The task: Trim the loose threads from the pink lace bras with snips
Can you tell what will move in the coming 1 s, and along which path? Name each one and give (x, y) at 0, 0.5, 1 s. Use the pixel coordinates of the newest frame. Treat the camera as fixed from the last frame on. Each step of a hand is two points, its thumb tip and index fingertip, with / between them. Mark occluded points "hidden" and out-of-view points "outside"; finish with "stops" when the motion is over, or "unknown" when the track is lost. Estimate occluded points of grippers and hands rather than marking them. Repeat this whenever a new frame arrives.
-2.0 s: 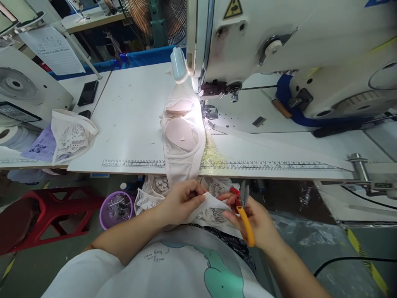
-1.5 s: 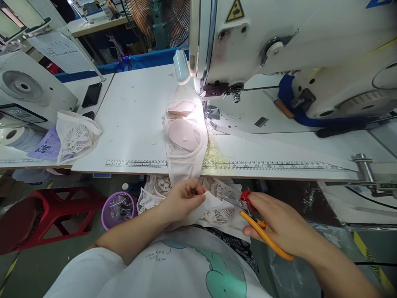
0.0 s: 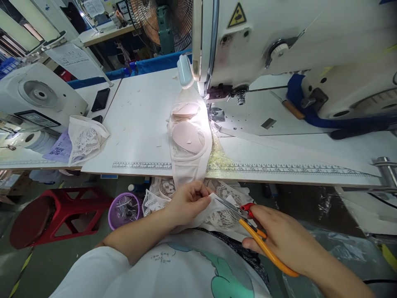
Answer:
red and orange handled scissors: (252, 223) (248, 221) (266, 216)
right hand: (238, 238)/(254, 228) (236, 231)/(257, 229) (253, 227)/(253, 221)

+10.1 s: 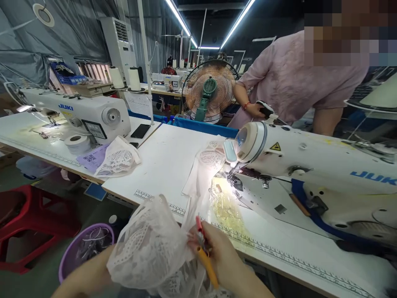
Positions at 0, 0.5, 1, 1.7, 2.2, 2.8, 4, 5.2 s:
red and orange handled scissors: (203, 247) (177, 286) (204, 248) (203, 234) (204, 241) (200, 242) (217, 296) outside
pale pink lace bra: (155, 248) (156, 297) (175, 276) (198, 281) (202, 287) (206, 290) (196, 285) outside
right hand: (188, 251)/(190, 246) outside (203, 258)/(211, 255) (198, 243)/(205, 240) (193, 247)/(204, 244) (196, 248)/(204, 245) outside outside

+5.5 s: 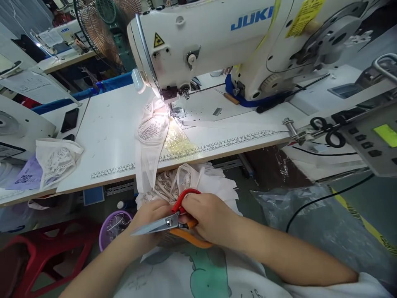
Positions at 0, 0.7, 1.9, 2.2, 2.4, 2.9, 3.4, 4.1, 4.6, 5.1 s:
red and orange handled scissors: (177, 221) (191, 218) (219, 191) (202, 181) (189, 174) (207, 139) (208, 135) stops
pale pink lace bra: (171, 236) (177, 231) (173, 211) (177, 214) (176, 213) (158, 203) (159, 201) (161, 200) (159, 208) (154, 205)
left hand: (169, 217)/(175, 222) (172, 217)/(178, 220) (174, 191)/(169, 169) (179, 190)/(178, 171) (179, 190)/(177, 184) (157, 185)/(157, 189) (149, 180)/(149, 183) (149, 183)/(148, 185) (149, 183)/(148, 189) (133, 181)/(130, 185)
right hand: (187, 215)/(187, 221) (196, 219)/(203, 220) (209, 201)/(206, 195) unknown

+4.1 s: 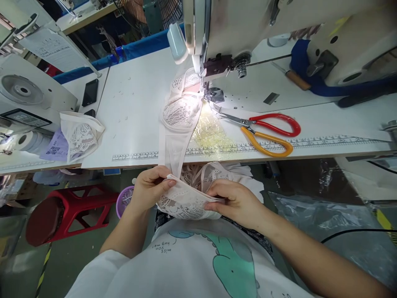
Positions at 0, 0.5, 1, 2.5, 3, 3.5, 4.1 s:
red and orange handled scissors: (257, 128) (257, 128) (257, 128) (257, 128) (250, 127) (250, 127) (254, 123)
pale pink lace bra: (187, 201) (184, 209) (177, 201) (198, 195) (203, 215) (219, 234) (217, 236)
left hand: (176, 181)/(174, 182) (178, 183)/(174, 186) (156, 173)/(152, 176) (166, 167)/(167, 172) (192, 205)/(189, 210) (194, 223)/(194, 230) (199, 227)/(196, 230)
right hand: (203, 203)/(207, 203) (206, 205)/(208, 211) (223, 198)/(213, 192) (273, 152)/(261, 146) (273, 139)/(261, 129) (267, 139)/(261, 132) (267, 132)/(263, 128)

